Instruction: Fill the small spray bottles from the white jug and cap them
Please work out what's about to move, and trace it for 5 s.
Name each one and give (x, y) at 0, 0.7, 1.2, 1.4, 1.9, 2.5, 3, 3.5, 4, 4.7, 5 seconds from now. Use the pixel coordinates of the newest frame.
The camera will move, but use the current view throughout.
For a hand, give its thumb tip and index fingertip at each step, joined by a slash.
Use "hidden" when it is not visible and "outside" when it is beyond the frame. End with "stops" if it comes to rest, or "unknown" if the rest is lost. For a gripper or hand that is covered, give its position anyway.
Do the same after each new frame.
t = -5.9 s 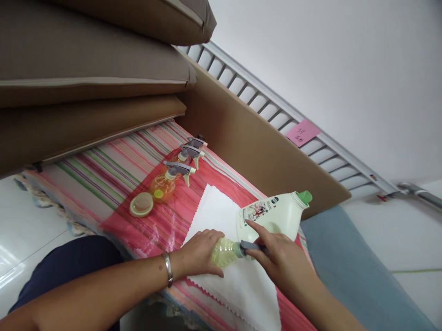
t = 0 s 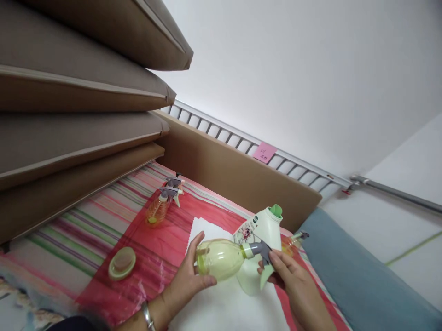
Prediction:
smooth yellow-green spray bottle: (220, 258) (213, 265) (212, 269) (212, 265) (215, 275) (213, 271) (213, 266) (212, 272) (212, 267) stops
gray and pale green trigger spray head: (260, 250) (259, 261) (253, 247) (255, 248) (254, 245) (261, 263) (261, 269) (259, 268) (250, 256) (262, 267) (261, 266)
left hand: (214, 275)/(202, 235) (201, 252)/(205, 244) (213, 296)/(208, 259) (213, 289)/(203, 247) (199, 260)/(208, 253) (208, 297)/(211, 264) (212, 289)/(206, 246) (200, 257)/(206, 249) (208, 292)/(207, 255) (208, 281)/(202, 244) (210, 286)/(204, 245)
right hand: (269, 249)/(262, 253) (261, 264)/(255, 247) (243, 248)/(235, 249) (246, 247)/(242, 247) (248, 258)/(243, 246) (283, 251)/(257, 258) (267, 266)/(257, 253) (265, 269)/(255, 258) (266, 247)/(253, 250) (251, 269)/(247, 259) (246, 265)/(243, 255)

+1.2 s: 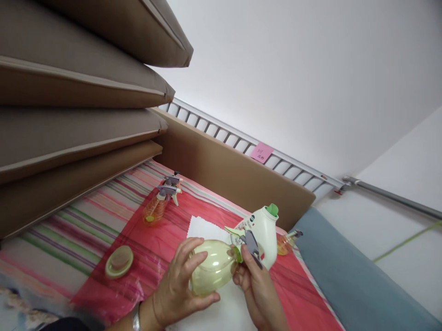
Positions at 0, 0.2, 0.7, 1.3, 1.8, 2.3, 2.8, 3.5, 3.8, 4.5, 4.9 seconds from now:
smooth yellow-green spray bottle: (211, 267) (211, 263) (213, 273) (211, 268) (211, 264) (210, 269) (210, 264) (210, 265) (210, 266) (206, 255) (221, 283)
gray and pale green trigger spray head: (250, 245) (252, 246) (252, 243) (258, 260) (258, 266) (256, 265) (247, 253) (259, 264) (258, 263) (322, 282) (257, 279)
left hand: (211, 293)/(206, 257) (211, 286)/(202, 245) (198, 258)/(206, 251) (206, 294)/(209, 262) (210, 286)/(204, 244) (199, 255)/(204, 247) (206, 289)/(206, 252) (206, 278)/(200, 242) (208, 284)/(202, 243) (195, 249)/(199, 240) (222, 300)/(216, 264)
right hand: (241, 246)/(233, 246) (244, 245)/(240, 245) (246, 256)/(240, 244) (279, 249)/(254, 256) (264, 263)/(254, 251) (261, 266)/(252, 256) (263, 245)/(250, 247) (248, 266)/(244, 257) (244, 263)/(240, 253) (292, 268)/(289, 262) (247, 264)/(242, 255)

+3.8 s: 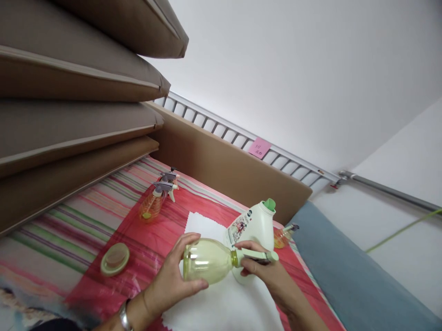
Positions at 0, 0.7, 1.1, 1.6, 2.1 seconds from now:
smooth yellow-green spray bottle: (207, 261) (203, 251) (218, 278) (211, 285) (207, 290)
gray and pale green trigger spray head: (255, 257) (319, 275) (254, 273) (228, 274) (210, 254)
left hand: (205, 279)/(199, 239) (192, 245)/(197, 236) (219, 294)/(213, 259) (211, 303)/(218, 271) (210, 304)/(222, 284)
right hand: (241, 258)/(238, 247) (289, 261)/(286, 256) (244, 259)/(240, 249) (222, 265)/(222, 257) (207, 245)/(203, 254)

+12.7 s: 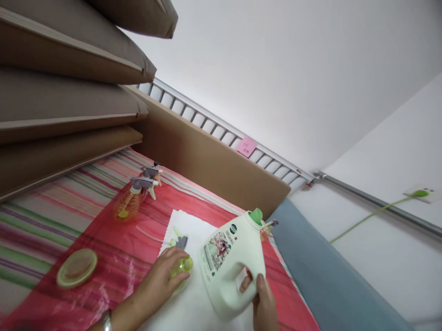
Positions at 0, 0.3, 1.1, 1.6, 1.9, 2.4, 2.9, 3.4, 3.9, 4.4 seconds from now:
gray and pale green trigger spray head: (181, 242) (181, 242) (181, 242) (181, 242) (181, 246) (223, 257) (243, 229) (222, 232) (201, 255) (197, 262)
white jug with green spout: (233, 263) (232, 265) (213, 266) (199, 268) stops
left hand: (187, 270)/(190, 259) (185, 273)/(189, 258) (177, 303)/(187, 256) (176, 307)/(183, 255) (179, 306)/(182, 255) (179, 303)/(182, 256) stops
right hand: (259, 273)/(247, 287) (264, 275)/(260, 269) (245, 235)/(249, 224) (177, 246)/(179, 234) (176, 249)/(177, 241) (220, 259)/(214, 249) (261, 242)/(248, 243) (230, 241)/(222, 244) (208, 259)/(207, 262) (206, 261)/(202, 268)

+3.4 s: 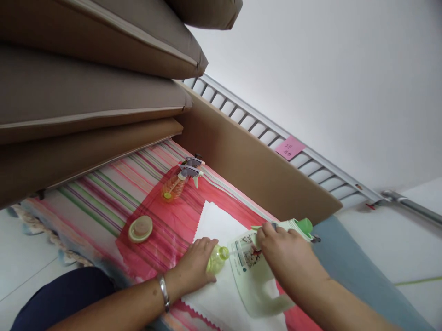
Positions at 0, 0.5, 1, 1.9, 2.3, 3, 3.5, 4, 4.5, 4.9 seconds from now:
gray and pale green trigger spray head: (269, 232) (243, 248) (237, 253) (233, 248) (232, 244) (236, 251) (230, 247) (231, 241) (230, 241) (228, 241)
left hand: (214, 284)/(219, 243) (215, 284)/(219, 243) (215, 282)/(218, 242) (215, 280)/(219, 242) (220, 282)/(219, 242) (229, 257)/(226, 246) (229, 263)/(228, 249) (226, 257)/(227, 247) (229, 257)/(227, 249) (230, 262)/(228, 249)
right hand: (280, 242)/(266, 243) (249, 254)/(248, 256) (246, 255)/(241, 260) (238, 254)/(240, 257) (232, 250)/(236, 253) (241, 242)/(226, 232) (231, 251)/(231, 253) (228, 246)/(233, 253) stops

